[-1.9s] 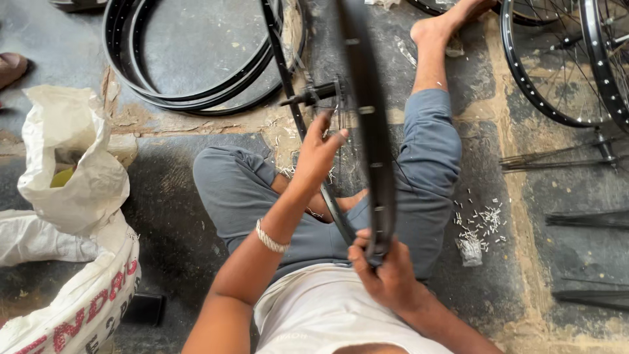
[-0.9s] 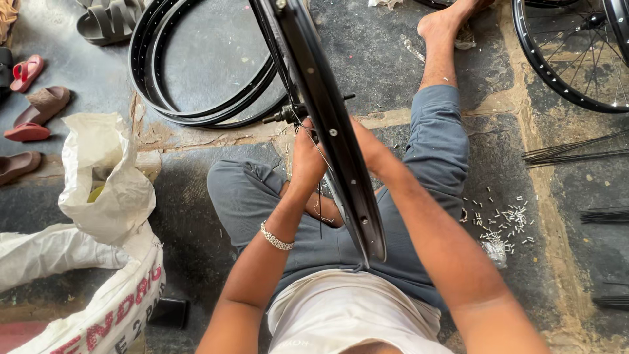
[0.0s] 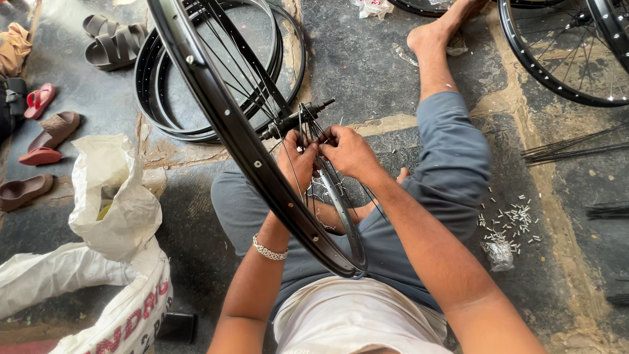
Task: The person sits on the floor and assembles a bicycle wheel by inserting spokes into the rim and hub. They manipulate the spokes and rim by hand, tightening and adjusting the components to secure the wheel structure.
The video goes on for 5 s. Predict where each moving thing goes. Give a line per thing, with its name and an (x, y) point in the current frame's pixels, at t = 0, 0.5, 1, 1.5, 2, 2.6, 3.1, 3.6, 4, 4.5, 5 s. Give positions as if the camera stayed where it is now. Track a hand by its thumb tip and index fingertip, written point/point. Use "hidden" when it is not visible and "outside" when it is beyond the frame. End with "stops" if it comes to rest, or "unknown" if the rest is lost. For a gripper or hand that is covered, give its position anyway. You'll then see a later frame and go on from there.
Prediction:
black bicycle wheel with hub and spokes: (295, 120) (295, 119) (288, 122) (273, 139) (260, 147) (276, 128) (297, 106) (303, 114) (317, 116) (309, 114) (306, 110)
left hand: (316, 142)/(312, 143) (316, 143)/(311, 142) (316, 153)/(331, 140) (317, 271)/(322, 215) (358, 259)/(347, 195) (330, 181)/(317, 113) (313, 153)/(305, 150) (338, 168)/(351, 186) (323, 148)/(325, 135) (317, 138)/(316, 132) (312, 133)/(311, 131)
right hand: (321, 147)/(324, 143) (334, 146)/(334, 141) (330, 189)/(328, 155) (368, 161)/(358, 170) (299, 128)/(288, 130) (346, 233)/(374, 200) (353, 235)/(382, 199) (359, 233)/(353, 220) (365, 242)/(358, 238) (358, 240)/(352, 237) (351, 229)/(344, 226)

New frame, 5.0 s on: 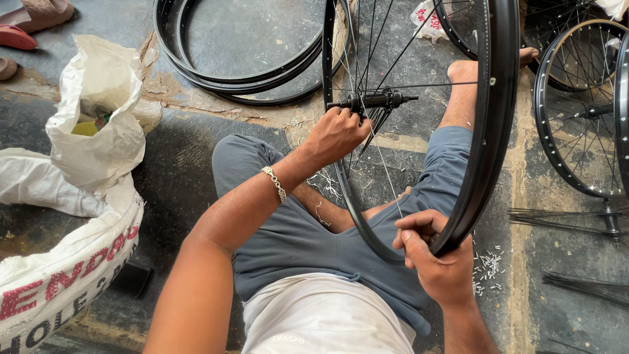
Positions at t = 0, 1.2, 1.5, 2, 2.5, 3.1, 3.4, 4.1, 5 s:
black bicycle wheel with hub and spokes: (378, 100) (372, 85) (365, 87) (367, 83) (380, 95) (415, 113) (425, 112) (375, 117) (358, 103)
left hand: (358, 125)/(357, 123) (353, 107)/(355, 100) (354, 125)/(350, 114) (390, 135)/(379, 134) (452, 190)/(461, 156) (331, 165)/(322, 143) (351, 189)/(353, 175) (387, 204)/(390, 184) (396, 198)/(398, 176)
right hand: (405, 233)/(400, 228) (400, 205)/(393, 200) (408, 200)/(401, 193) (447, 179)/(442, 172) (423, 203)/(421, 202) (480, 249)/(486, 243) (466, 257)/(467, 256) (474, 253)/(481, 252) (465, 192)/(460, 184)

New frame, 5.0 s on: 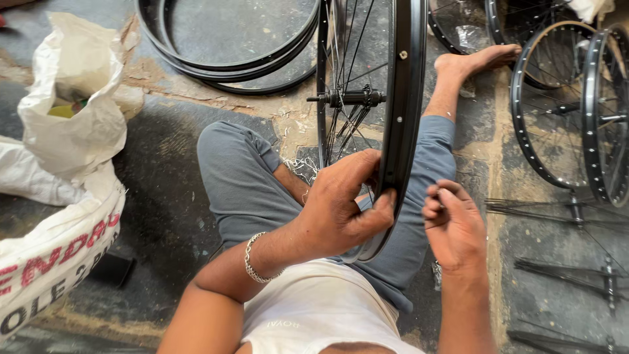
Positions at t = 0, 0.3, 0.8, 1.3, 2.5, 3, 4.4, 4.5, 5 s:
black bicycle wheel with hub and spokes: (354, 98) (345, 96) (335, 98) (333, 101) (333, 120) (338, 121) stops
small silver spoke nipple: (438, 198) (426, 199) (404, 178) hidden hidden hidden hidden hidden hidden
left hand: (388, 196)/(391, 174) (389, 195)/(390, 173) (390, 197)/(390, 171) (398, 203)/(397, 170) (406, 191)/(410, 174) (403, 196)/(414, 184) (409, 196)/(420, 182) stops
right hand: (447, 191)/(442, 184) (435, 201)/(423, 188) (409, 188)/(418, 173) (395, 185)/(403, 167) (423, 191)/(432, 178) (421, 196)/(430, 194) (422, 195)/(432, 185) stops

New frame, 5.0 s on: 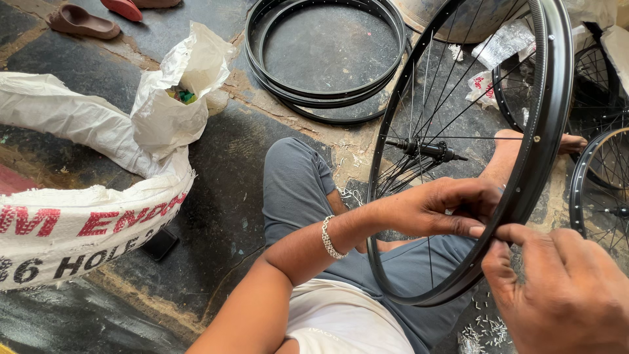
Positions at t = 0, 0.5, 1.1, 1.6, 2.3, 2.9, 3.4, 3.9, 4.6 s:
black bicycle wheel with hub and spokes: (429, 150) (427, 151) (428, 153) (426, 151) (431, 142) (452, 147) (427, 146) (434, 146) (442, 150)
left hand: (480, 235)/(496, 221) (477, 231)/(498, 219) (478, 237)/(486, 225) (480, 232)/(482, 227) (479, 220)/(482, 204) (440, 274)/(446, 257) (458, 259)/(465, 264) (452, 257)/(467, 262) (455, 264)/(467, 266)
right hand: (495, 239)/(511, 230) (492, 240)/(505, 230) (491, 244)/(508, 234) (481, 278)/(479, 272) (482, 276)/(478, 270) (509, 281)/(510, 271) (521, 259)/(521, 255) (488, 291)/(500, 291) (464, 281)/(478, 277)

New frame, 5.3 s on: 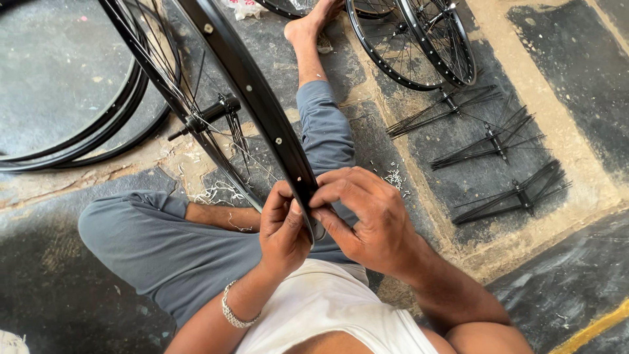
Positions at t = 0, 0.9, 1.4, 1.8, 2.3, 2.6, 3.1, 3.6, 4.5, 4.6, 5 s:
black bicycle wheel with hub and spokes: (212, 114) (215, 117) (218, 121) (205, 118) (181, 127) (175, 127) (179, 128) (194, 123) (214, 107) (215, 108) (197, 125)
left hand: (296, 204)/(301, 197) (292, 205)/(299, 198) (288, 208)/(292, 201) (293, 227)/(296, 213) (296, 225)/(296, 214) (298, 224)/(299, 209) (299, 222)/(300, 212) (302, 217)/(303, 206) (299, 207)/(301, 193) (300, 195)/(301, 182) (303, 174)/(295, 164)
right hand: (315, 211)/(317, 200) (312, 213)/(319, 175) (311, 216)/(319, 197) (307, 221)/(309, 212) (301, 212)/(309, 205) (299, 211)/(312, 205) (310, 210)/(319, 203) (316, 211)/(328, 188) (310, 203)/(318, 198) (310, 196)/(320, 188) (310, 170)/(315, 165)

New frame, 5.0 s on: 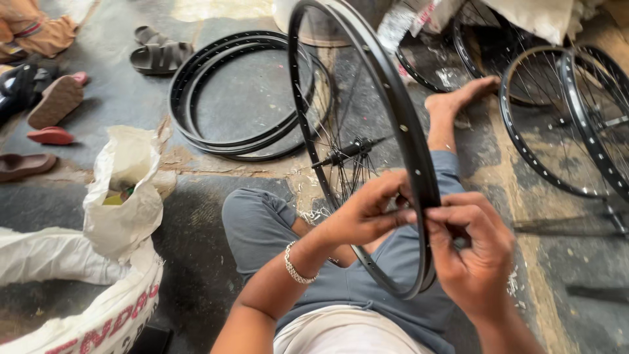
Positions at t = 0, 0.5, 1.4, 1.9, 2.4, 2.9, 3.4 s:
black bicycle wheel with hub and spokes: (351, 150) (344, 152) (341, 144) (324, 137) (326, 145) (319, 144) (306, 145)
left hand: (421, 216)/(417, 204) (421, 214)/(424, 204) (413, 208)/(420, 194) (401, 130)/(416, 123) (404, 126)/(416, 115) (401, 135)/(407, 122) (397, 138)/(395, 127)
right hand: (429, 214)/(436, 211) (427, 218)/(430, 206) (432, 212)/(434, 196) (413, 121)/(412, 120) (413, 126)/(421, 118) (413, 125)/(415, 127) (423, 132)/(422, 132)

